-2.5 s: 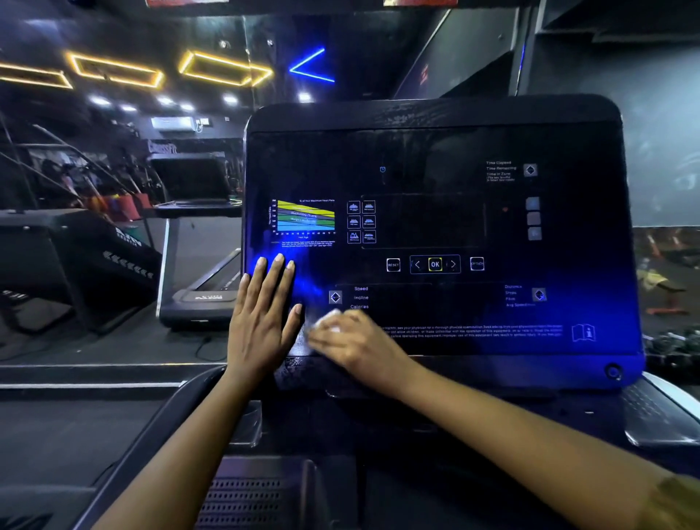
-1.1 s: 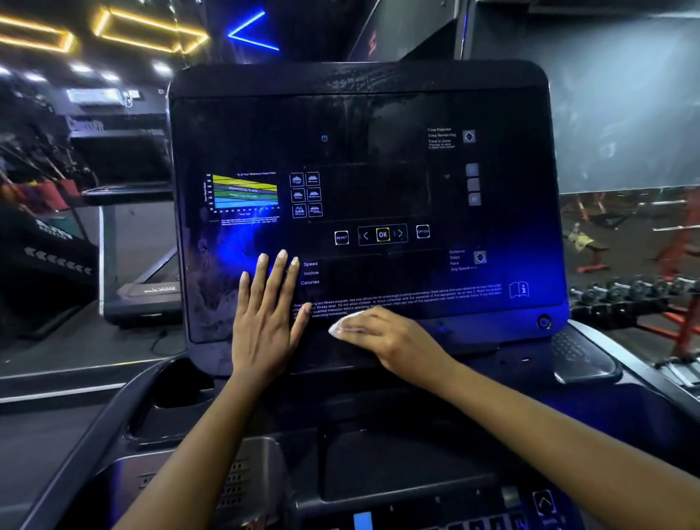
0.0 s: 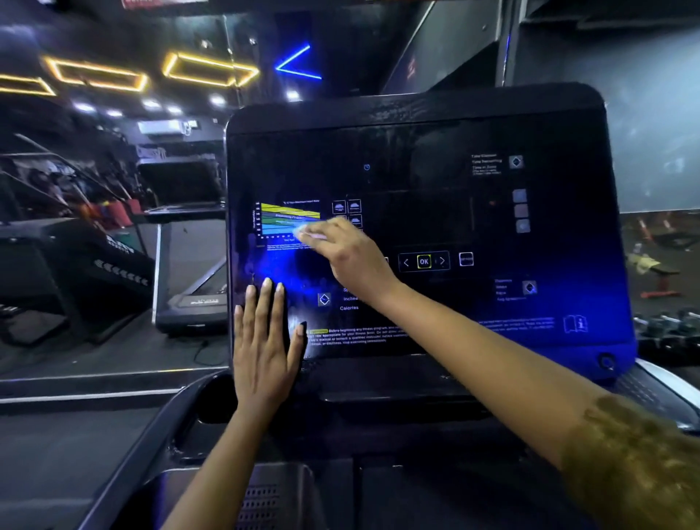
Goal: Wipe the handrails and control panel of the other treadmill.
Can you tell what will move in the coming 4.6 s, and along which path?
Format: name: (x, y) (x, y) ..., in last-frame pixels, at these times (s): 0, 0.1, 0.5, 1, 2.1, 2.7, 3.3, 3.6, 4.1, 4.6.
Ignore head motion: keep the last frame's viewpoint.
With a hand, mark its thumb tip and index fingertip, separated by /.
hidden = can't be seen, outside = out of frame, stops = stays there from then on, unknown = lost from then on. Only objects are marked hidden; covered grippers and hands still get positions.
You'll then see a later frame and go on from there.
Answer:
small white cleaning wipe: (305, 232) (311, 268) (349, 352) (430, 161) (427, 236) (475, 105) (460, 252) (462, 166) (474, 156) (457, 286)
left hand: (298, 317)/(273, 285) (297, 318)/(272, 286) (313, 312)/(292, 277) (378, 255)/(360, 220) stops
right hand: (326, 243)/(304, 233) (329, 283)/(308, 275) (383, 339)/(350, 336) (451, 169)/(428, 158) (444, 228)/(417, 224) (489, 129)/(476, 106) (480, 269)/(450, 256) (481, 179)/(452, 168) (490, 182)/(462, 164) (468, 295)/(444, 285)

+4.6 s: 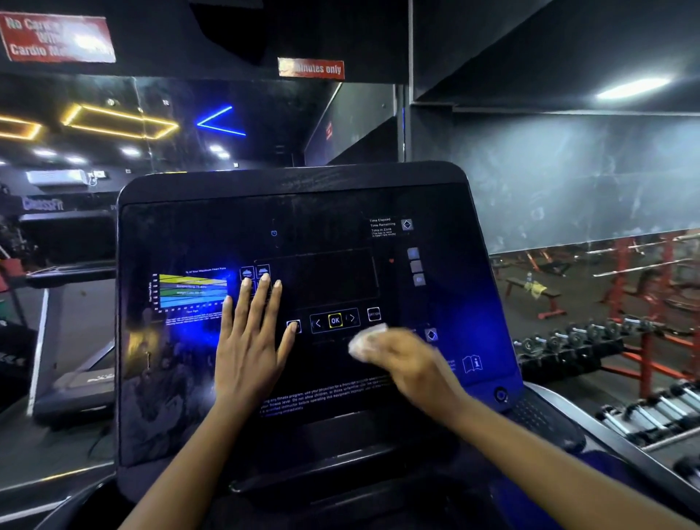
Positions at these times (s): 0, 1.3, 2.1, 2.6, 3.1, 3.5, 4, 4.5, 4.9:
small white cleaning wipe: (366, 342) (364, 439) (454, 348) (444, 194) (487, 331) (438, 194) (458, 304) (414, 189) (423, 312)
left hand: (292, 318)/(271, 283) (312, 371)/(304, 324) (351, 330)/(337, 289) (365, 300)/(341, 269) stops
right hand: (377, 349)/(354, 342) (380, 455)/(348, 440) (483, 350)/(454, 332) (460, 200)/(444, 192) (507, 344)/(479, 331) (448, 197)/(432, 196) (476, 318)/(451, 304) (425, 196)/(409, 190) (436, 318)/(411, 311)

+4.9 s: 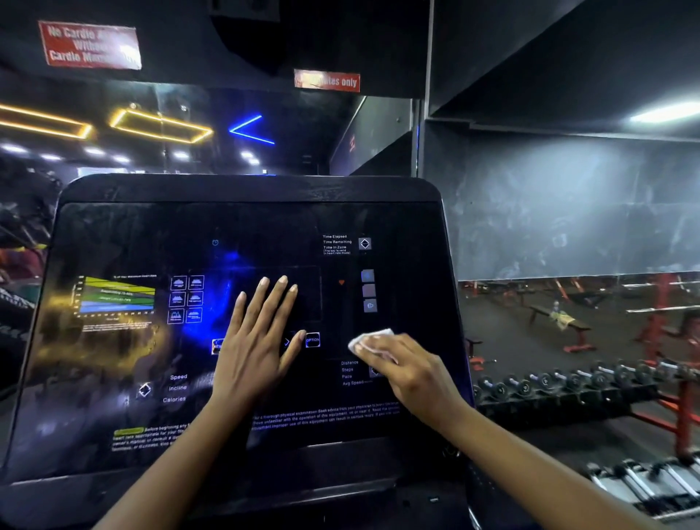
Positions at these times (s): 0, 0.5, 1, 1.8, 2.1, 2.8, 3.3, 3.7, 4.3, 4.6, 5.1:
small white cleaning wipe: (369, 342) (350, 251) (354, 397) (441, 399) (372, 422) (437, 444) (302, 473) (298, 468) (274, 456) (196, 502) (386, 474)
left hand: (303, 326)/(288, 287) (302, 326)/(288, 287) (302, 326)/(288, 287) (281, 379)/(274, 331) (281, 378)/(274, 331) (280, 379)/(273, 331) (227, 403)/(224, 353) (204, 418)/(204, 366) stops
right hand: (383, 351)/(356, 340) (367, 264)/(344, 249) (375, 384)/(350, 376) (453, 418)/(433, 392) (387, 451)/(368, 417) (444, 480)/(431, 447) (324, 483)/(304, 467) (313, 491)/(297, 478) (293, 480)/(277, 456) (224, 522)/(196, 503) (405, 493)/(382, 478)

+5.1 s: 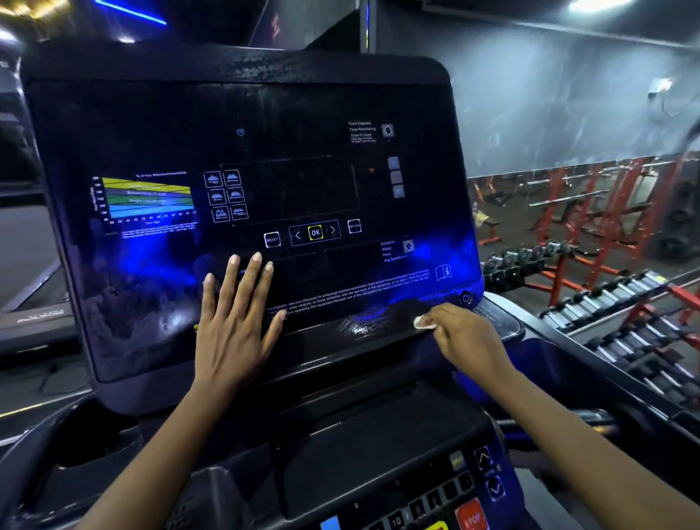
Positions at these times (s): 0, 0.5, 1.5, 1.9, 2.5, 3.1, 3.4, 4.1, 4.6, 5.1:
small white cleaning wipe: (423, 322) (464, 180) (447, 92) (463, 198) (459, 190) (418, 177) (387, 158) (361, 143) (343, 196) (317, 257)
left hand: (278, 306)/(262, 261) (368, 215)/(352, 176) (380, 217)/(366, 178) (379, 217)/(365, 177) (380, 217)/(365, 178) (344, 240)/(327, 201) (326, 247)/(297, 215) (286, 250)/(254, 218) (241, 278)/(207, 242) (238, 279)/(205, 243)
right hand: (439, 331)/(422, 325) (473, 179)/(468, 165) (460, 108)/(444, 91) (476, 218)/(465, 196) (474, 206)/(455, 190) (431, 181)/(411, 169) (402, 171)/(382, 153) (375, 167)/(353, 149) (355, 201)/(337, 191) (328, 270)/(305, 258)

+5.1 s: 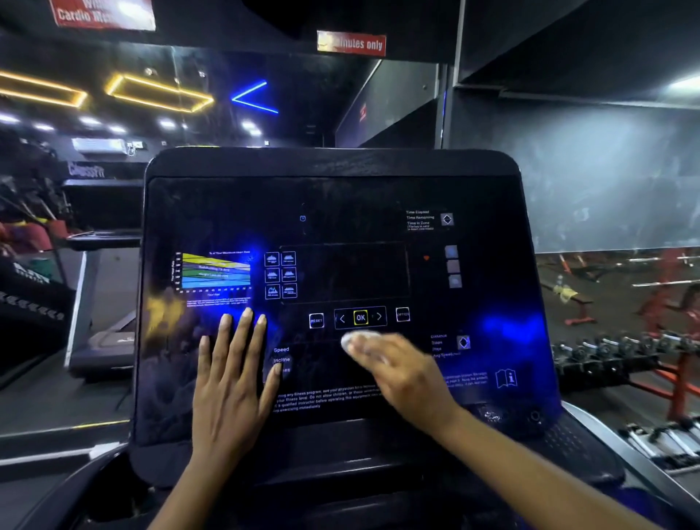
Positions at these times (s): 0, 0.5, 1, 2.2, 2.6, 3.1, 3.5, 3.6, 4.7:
small white cleaning wipe: (358, 344) (353, 215) (284, 383) (212, 299) (166, 330) (162, 413) (188, 449) (204, 463) outside
left hand: (277, 358)/(254, 317) (249, 362)/(234, 319) (240, 364)/(229, 321) (123, 357)/(128, 317) (112, 359)/(133, 320) (114, 360)/(139, 321) (112, 478)/(121, 421) outside/(146, 462) outside
right hand: (368, 360)/(345, 344) (370, 231)/(348, 212) (304, 371)/(280, 360) (221, 322)/(204, 304) (188, 327)/(160, 312) (162, 433)/(155, 426) (221, 457)/(189, 441) (239, 481)/(208, 461) outside

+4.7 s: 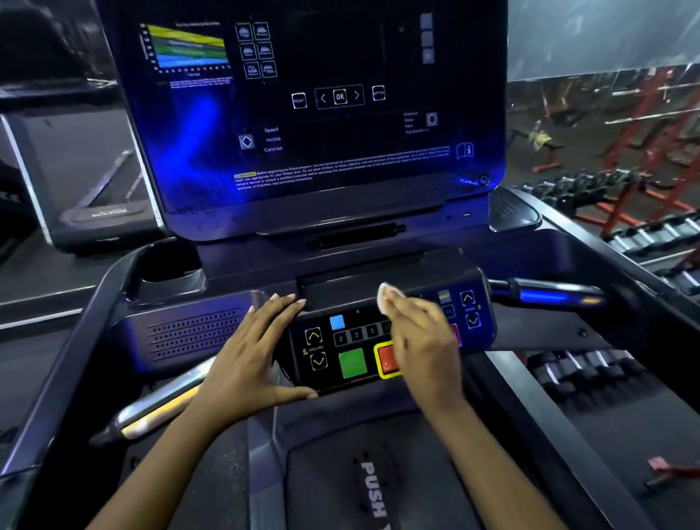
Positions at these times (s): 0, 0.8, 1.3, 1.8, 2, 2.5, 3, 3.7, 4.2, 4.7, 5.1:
small white cleaning wipe: (387, 296) (446, 340) (463, 302) (353, 345) (338, 316) (359, 333) (427, 337) (415, 351) (378, 255) (309, 287) (385, 270)
left hand: (322, 391)/(301, 298) (326, 391)/(302, 299) (325, 391)/(300, 299) (326, 389)/(301, 299) (324, 389)/(301, 299) (325, 393)/(300, 298) (327, 392)/(299, 299) (324, 394)/(298, 299) (314, 337)/(290, 282) (316, 323)/(293, 297) (321, 326)/(295, 297)
right hand: (400, 314)/(387, 293) (461, 360)/(452, 333) (459, 327)/(458, 302) (366, 362)/(350, 334) (357, 337)/(340, 306) (372, 354)/(356, 328) (441, 354)/(430, 325) (419, 372)/(413, 342) (403, 267)/(377, 247) (333, 278)/(309, 283) (412, 265)/(387, 268)

